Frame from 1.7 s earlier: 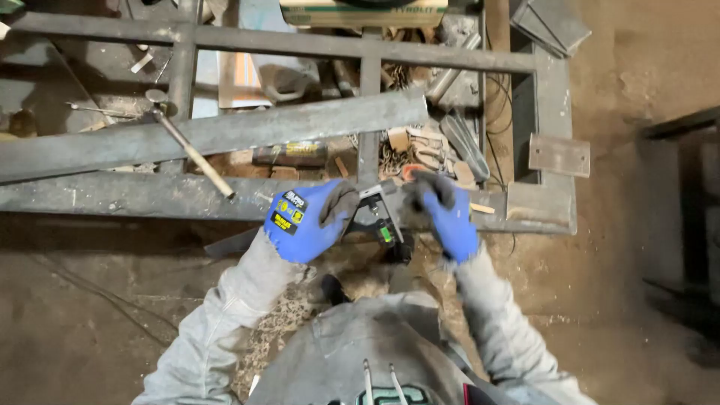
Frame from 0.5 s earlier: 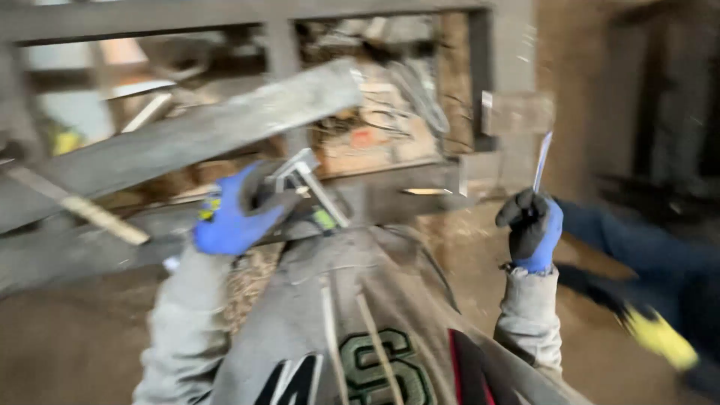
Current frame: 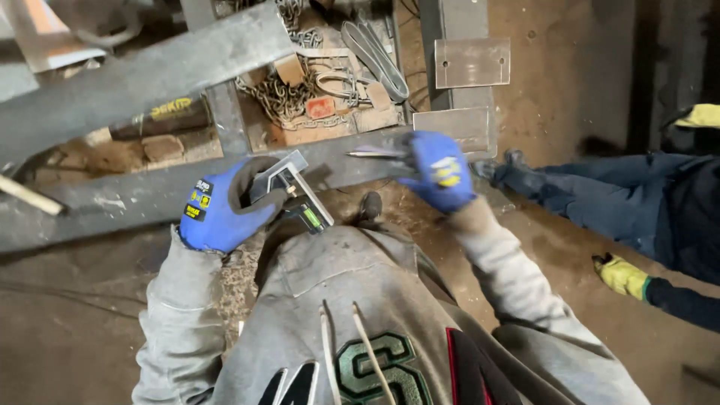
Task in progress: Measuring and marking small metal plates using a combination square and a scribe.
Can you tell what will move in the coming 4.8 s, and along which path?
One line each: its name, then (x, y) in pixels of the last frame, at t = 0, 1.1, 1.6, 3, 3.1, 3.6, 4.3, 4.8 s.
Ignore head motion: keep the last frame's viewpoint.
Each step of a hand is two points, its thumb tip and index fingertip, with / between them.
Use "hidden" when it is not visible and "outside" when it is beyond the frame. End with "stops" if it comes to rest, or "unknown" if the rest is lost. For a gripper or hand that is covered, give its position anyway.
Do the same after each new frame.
combination square: (290, 191) (334, 229) (372, 172) (368, 189) (365, 190) (297, 205) (227, 171) (226, 165)
blue scribe pen: (388, 152) (421, 120) (405, 140) (395, 160) (393, 159) (364, 160) (267, 161) (257, 157)
small steel angle plate: (452, 127) (434, 160) (435, 171) (422, 176) (418, 175) (381, 183) (267, 156) (260, 150)
short pale pointed marker: (374, 155) (473, 28) stops
left hand: (280, 201)/(279, 165) (331, 230)/(316, 189) (368, 177)/(364, 144) (358, 190)/(351, 159) (350, 190)/(346, 169) (286, 211)/(265, 184) (216, 179)/(209, 144) (220, 168)/(220, 140)
right hand: (396, 175)/(403, 145) (423, 153)/(431, 113) (415, 177)/(423, 138) (424, 189)/(415, 145) (424, 191)/(412, 143) (385, 197)/(377, 144) (280, 184)/(270, 132) (279, 180)/(276, 147)

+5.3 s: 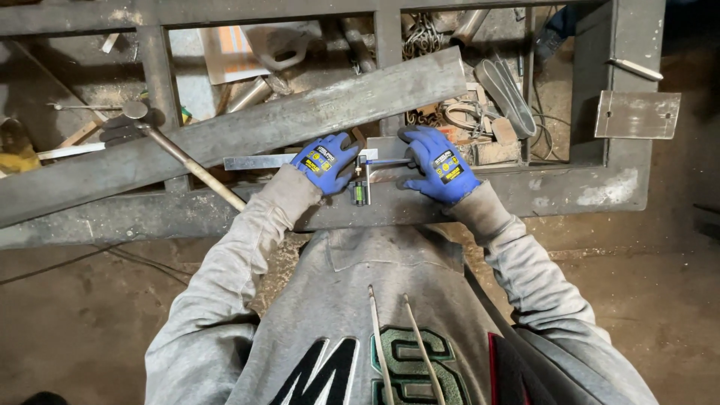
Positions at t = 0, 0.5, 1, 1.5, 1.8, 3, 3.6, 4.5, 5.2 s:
blue scribe pen: (389, 162) (397, 154) (467, 112) (452, 45) outside outside outside (429, 120) (424, 164)
left hand: (350, 172)/(358, 146) (356, 171)/(359, 148) (356, 166)/(357, 145) (353, 167)/(362, 133) (355, 165)/(362, 136) (363, 163)/(369, 139) (362, 163)/(369, 138) (361, 161)/(368, 131) (362, 168)/(369, 130)
right hand: (402, 187)/(408, 152) (402, 175)/(409, 143) (449, 136)/(448, 138) (458, 90)/(457, 67) outside outside/(383, 13) outside (433, 150)/(428, 147) (404, 159)/(399, 152)

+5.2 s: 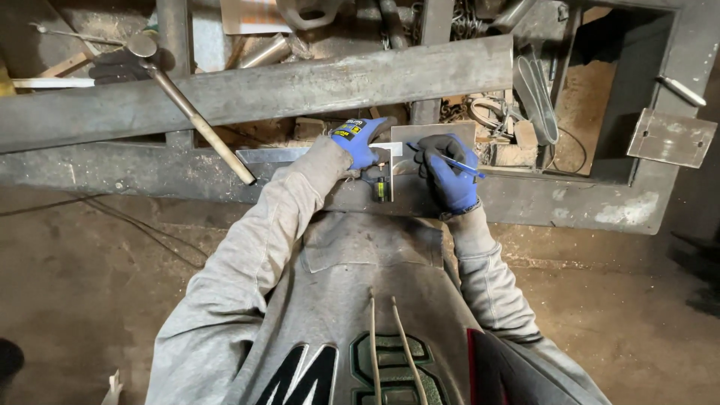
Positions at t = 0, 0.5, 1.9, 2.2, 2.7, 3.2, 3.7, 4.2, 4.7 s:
blue scribe pen: (450, 161) (444, 162) (424, 181) (423, 185) (425, 182) (418, 185) (412, 189) (419, 188) (424, 173)
right hand: (430, 153)/(425, 144) (424, 158)/(418, 147) (405, 168)/(408, 155) (407, 176)/(409, 157) (408, 174)/(412, 156) (405, 178)/(408, 160) (402, 183)/(406, 162) (407, 175)/(410, 163) (410, 161)/(412, 157)

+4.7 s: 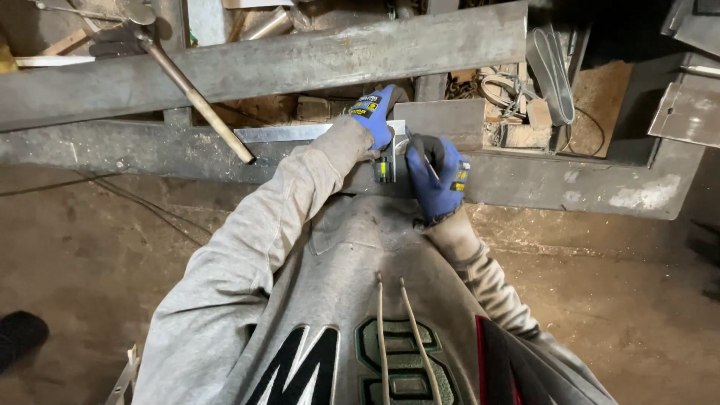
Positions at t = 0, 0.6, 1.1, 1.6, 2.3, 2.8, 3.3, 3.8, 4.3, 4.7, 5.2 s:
combination square: (384, 147) (383, 149) (382, 148) (384, 150) (377, 126) (308, 122) (313, 192) (333, 179) (333, 122) (342, 130) (344, 128)
blue scribe pen: (426, 161) (419, 170) (420, 169) (423, 164) (481, 192) (436, 131) (465, 187) (445, 110) (442, 105) stops
small steel angle plate: (439, 126) (439, 126) (439, 126) (439, 126) (439, 126) (416, 130) (388, 163) (390, 131) (389, 105) stops
left hand: (387, 132)/(397, 100) (388, 133)/(398, 102) (388, 133)/(398, 104) (390, 132)/(399, 100) (389, 119)/(393, 80) (237, 101)/(203, 38) (287, 180)/(284, 159) (331, 172)/(332, 157) (337, 110)/(342, 97) (345, 117)/(340, 91) (348, 117)/(350, 92)
right hand: (412, 148)/(414, 144) (406, 160)/(410, 145) (406, 160)/(413, 153) (408, 153)/(414, 140) (472, 170)/(470, 150) (420, 135)/(436, 104) (448, 159)/(457, 146) (416, 113)/(425, 109) (417, 99)/(428, 109) (418, 97)/(429, 107) (419, 99)/(424, 101)

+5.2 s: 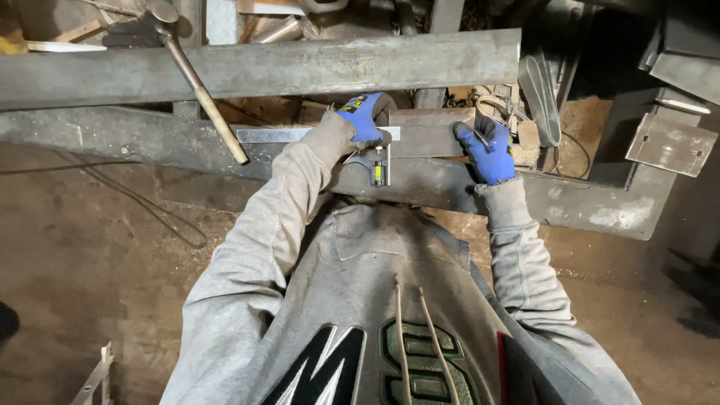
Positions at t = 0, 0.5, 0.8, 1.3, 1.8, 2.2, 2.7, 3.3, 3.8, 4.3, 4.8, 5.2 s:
blue scribe pen: (478, 135) (483, 131) (486, 121) (478, 148) (447, 145) (441, 145) (442, 143) (444, 140) (443, 139) (434, 156) (424, 171) (424, 169)
left hand: (384, 139)/(387, 114) (384, 139)/(391, 125) (384, 150)/(387, 136) (376, 155)/(375, 143) (363, 146)/(359, 135) (392, 140)/(396, 106) (395, 138)/(397, 105) (396, 138)/(397, 105) stops
right hand: (457, 130)/(460, 132) (461, 124)/(475, 122) (497, 113)/(486, 83) (460, 130)/(459, 114) (444, 146)/(433, 138) (434, 152)/(431, 136) (434, 150)/(428, 138) (437, 146)/(431, 137) (434, 146)/(431, 134) (419, 149)/(418, 147) (409, 170)/(411, 153) (409, 168)/(413, 153)

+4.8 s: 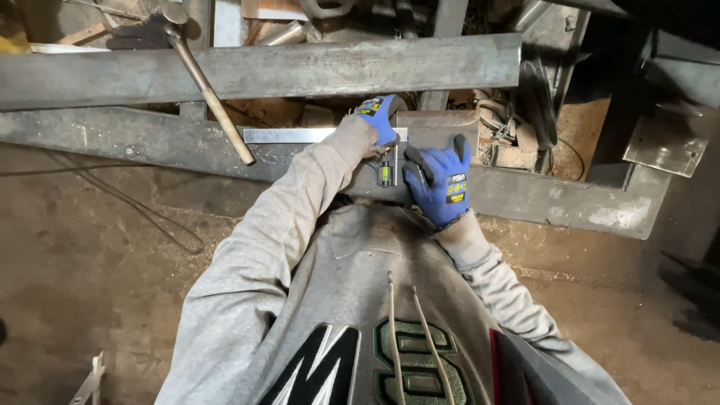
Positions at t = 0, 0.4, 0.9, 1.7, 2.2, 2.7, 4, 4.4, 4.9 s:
combination square: (386, 151) (384, 150) (382, 151) (378, 151) (378, 151) (380, 152) (373, 148) (338, 142) (346, 178)
blue scribe pen: (421, 169) (421, 167) (421, 166) (419, 174) (418, 176) (419, 175) (484, 166) (488, 175) (475, 162)
left hand: (396, 138)/(397, 105) (394, 139)/(399, 108) (393, 139)/(398, 109) (386, 142)/(391, 115) (388, 140)/(391, 116) (390, 141)/(394, 113) (382, 138)/(392, 110) (349, 122)/(360, 98) (347, 165)/(354, 146)
right hand: (406, 168)/(408, 151) (407, 166)/(410, 151) (408, 167)/(408, 150) (404, 170)/(406, 153) (404, 171)/(407, 154) (406, 168)/(409, 151) (468, 157)/(480, 134) (477, 174)/(493, 149) (452, 159)/(467, 151)

